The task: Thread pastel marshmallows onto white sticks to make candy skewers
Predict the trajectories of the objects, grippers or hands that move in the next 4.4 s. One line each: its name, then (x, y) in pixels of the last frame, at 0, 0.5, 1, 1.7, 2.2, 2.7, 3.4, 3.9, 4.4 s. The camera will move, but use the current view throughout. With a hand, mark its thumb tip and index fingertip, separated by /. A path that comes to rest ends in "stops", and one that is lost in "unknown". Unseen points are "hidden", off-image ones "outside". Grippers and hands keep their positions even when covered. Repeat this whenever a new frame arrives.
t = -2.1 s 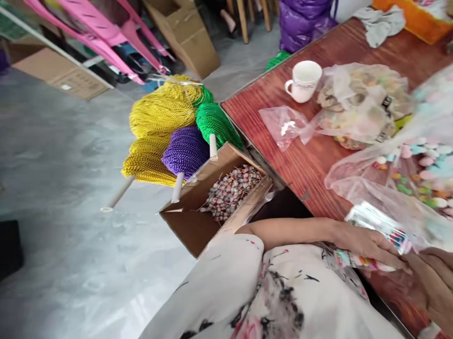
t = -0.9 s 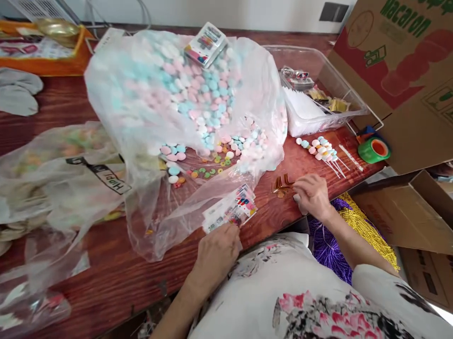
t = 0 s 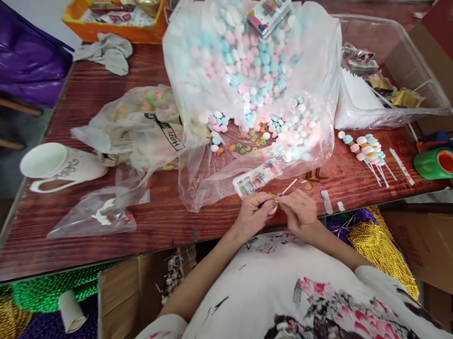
wrapped marshmallow skewer: (273, 206) (259, 209) (267, 203) (250, 243) (246, 246) (252, 232) (256, 219) (258, 213) (173, 272)
gold twist tie: (275, 197) (261, 201) (270, 201) (272, 242) (267, 252) (264, 239) (257, 194) (254, 205) hidden
left hand: (274, 201)/(275, 212) (261, 204)/(262, 215) (268, 205)/(269, 215) (269, 246)/(270, 245) (266, 260)/(263, 254) (253, 228)/(248, 223) (259, 209)/(267, 200) (241, 208)/(255, 197) (180, 271)/(189, 260)
right hand: (288, 206)/(278, 205) (270, 208)/(271, 198) (272, 208)/(273, 209) (282, 244)/(280, 253) (277, 252)/(274, 259) (270, 238)/(271, 240) (266, 201)/(259, 205) (253, 217)/(259, 215) (275, 204)/(273, 209)

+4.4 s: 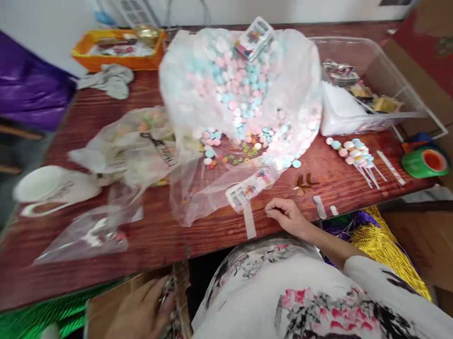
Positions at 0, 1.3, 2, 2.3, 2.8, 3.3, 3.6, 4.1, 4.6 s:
white and pink marshmallow skewer: (354, 158) (354, 167) (344, 178) (348, 179) (303, 187) (285, 188) (293, 183) (289, 196) (289, 197)
printed clear candy wrapper: (249, 188) (249, 188) (255, 184) (256, 185) (254, 187) (253, 190) (258, 191) stops
left hand: (174, 289)/(184, 277) (256, 192)/(256, 196) (252, 195)/(255, 194) (251, 195)/(253, 196) (250, 195)/(249, 199) (250, 198)/(253, 198) stops
right hand: (268, 213)/(267, 217) (393, 169)/(389, 173) (371, 176)/(370, 183) (378, 180)/(376, 186) (333, 193)/(328, 190) (312, 189)/(308, 190) (320, 189)/(317, 190) (314, 202)/(311, 203) (314, 202)/(309, 203)

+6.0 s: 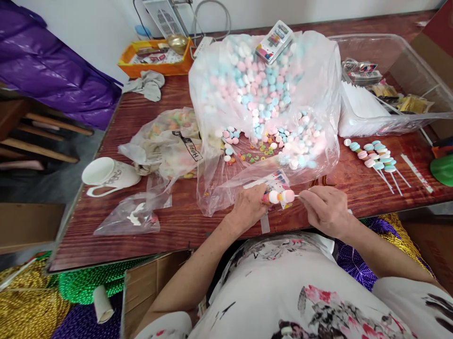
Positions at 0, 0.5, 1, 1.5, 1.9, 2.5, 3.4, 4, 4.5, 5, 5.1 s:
white and pink marshmallow skewer: (281, 197) (281, 204) (278, 204) (267, 201) (269, 195) (267, 201) (259, 196) (260, 216) (257, 242) (247, 225) (253, 219)
printed clear candy wrapper: (271, 197) (271, 203) (274, 204) (267, 202) (270, 196) (267, 201) (259, 196) (260, 216) (257, 242) (248, 223) (254, 217)
printed clear candy wrapper: (268, 183) (268, 183) (268, 183) (268, 183) (268, 183) (268, 183) (271, 191) (260, 185) (265, 191) (269, 209) (269, 198)
left hand: (269, 200)/(265, 197) (273, 207)/(270, 206) (279, 213)/(273, 210) (271, 219)/(270, 208) (260, 201)/(257, 202) (264, 203)/(260, 204) (258, 189)/(263, 187) (265, 199)/(268, 206) (276, 227)/(268, 237) (252, 213)/(249, 227) (257, 210)/(254, 222)
right hand: (309, 200)/(302, 201) (302, 207)/(298, 206) (292, 203)/(291, 207) (281, 193)/(283, 198) (290, 188)/(289, 194) (285, 195)/(283, 200) (275, 185)/(274, 174) (269, 191)/(264, 192) (275, 215)/(275, 218) (281, 207)/(273, 206) (280, 204)/(271, 201)

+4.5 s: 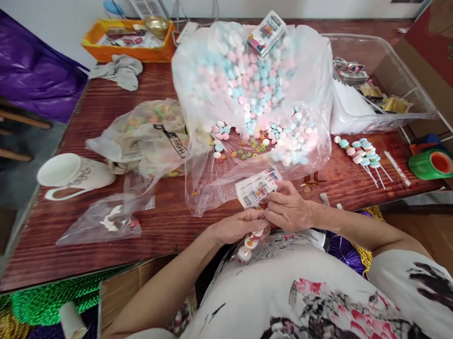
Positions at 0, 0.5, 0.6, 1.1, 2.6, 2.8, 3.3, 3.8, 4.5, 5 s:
white and pink marshmallow skewer: (251, 242) (240, 224) (246, 218) (257, 233) (253, 203) (261, 199) (261, 201) (263, 210) (256, 210) (251, 223)
printed clear candy wrapper: (251, 242) (241, 222) (247, 216) (257, 233) (254, 201) (263, 197) (263, 198) (263, 210) (256, 210) (251, 223)
printed clear candy wrapper: (258, 189) (262, 207) (261, 196) (259, 186) stops
gold twist tie: hidden hidden hidden (312, 183) (299, 190) (304, 185) (305, 199) (267, 203) (262, 202) (260, 213)
left hand: (271, 225)/(262, 236) (245, 212)/(242, 227) (250, 208)/(247, 221) (274, 221)/(267, 233) (257, 202)/(260, 203) (264, 202)/(267, 204) (263, 204)/(266, 205) (267, 206)/(270, 212) (261, 208)/(261, 211) (259, 219)/(258, 223)
right hand: (269, 213)/(269, 217) (274, 205)/(266, 205) (273, 202)/(264, 199) (276, 217)/(274, 218) (303, 191)/(298, 190) (304, 190)/(302, 188) (306, 197)/(306, 202) (273, 207)/(263, 208) (269, 210)/(265, 206) (263, 219)/(266, 224)

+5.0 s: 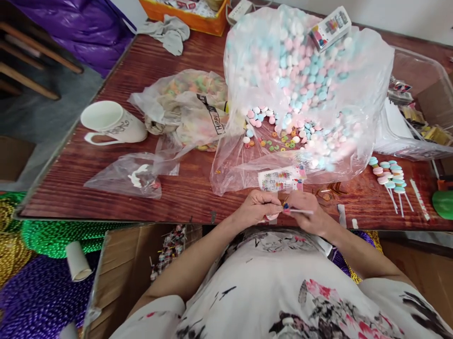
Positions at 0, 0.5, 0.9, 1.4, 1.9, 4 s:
white and pink marshmallow skewer: (275, 213) (266, 230) (266, 234) (267, 236) (269, 201) hidden
printed clear candy wrapper: (275, 213) (266, 230) (266, 234) (267, 236) (269, 201) hidden
gold twist tie: (285, 206) (285, 234) (285, 240) (284, 246) (279, 212) hidden
left hand: (286, 212)/(281, 215) (282, 236)/(281, 235) (283, 247)/(281, 245) (284, 254)/(279, 247) (278, 206)/(270, 200) (255, 211)/(263, 203)
right hand: (288, 213)/(287, 218) (295, 240)/(286, 244) (291, 248)/(290, 249) (290, 245)/(285, 246) (287, 212)/(285, 216) (337, 197)/(330, 194)

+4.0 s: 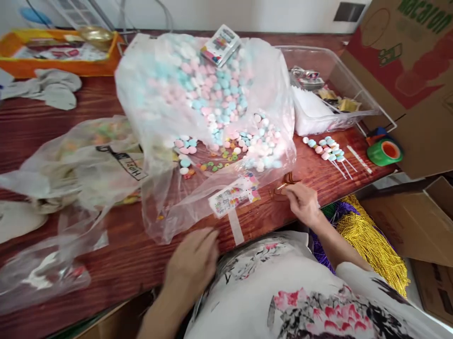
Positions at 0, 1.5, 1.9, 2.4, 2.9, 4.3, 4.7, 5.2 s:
blue and pink marshmallow skewer: (316, 148) hidden (336, 172) (306, 188) (270, 197) (255, 211) (251, 219) (248, 219)
printed clear candy wrapper: (234, 197) (235, 190) (236, 193) (238, 196) (236, 199) (244, 218) stops
left hand: (214, 245)/(220, 232) (236, 208)/(237, 208) (231, 206)/(232, 211) (238, 207)/(237, 213) (241, 210)/(238, 212) (252, 228)/(243, 223) (250, 230)/(243, 227) (248, 224)/(242, 224)

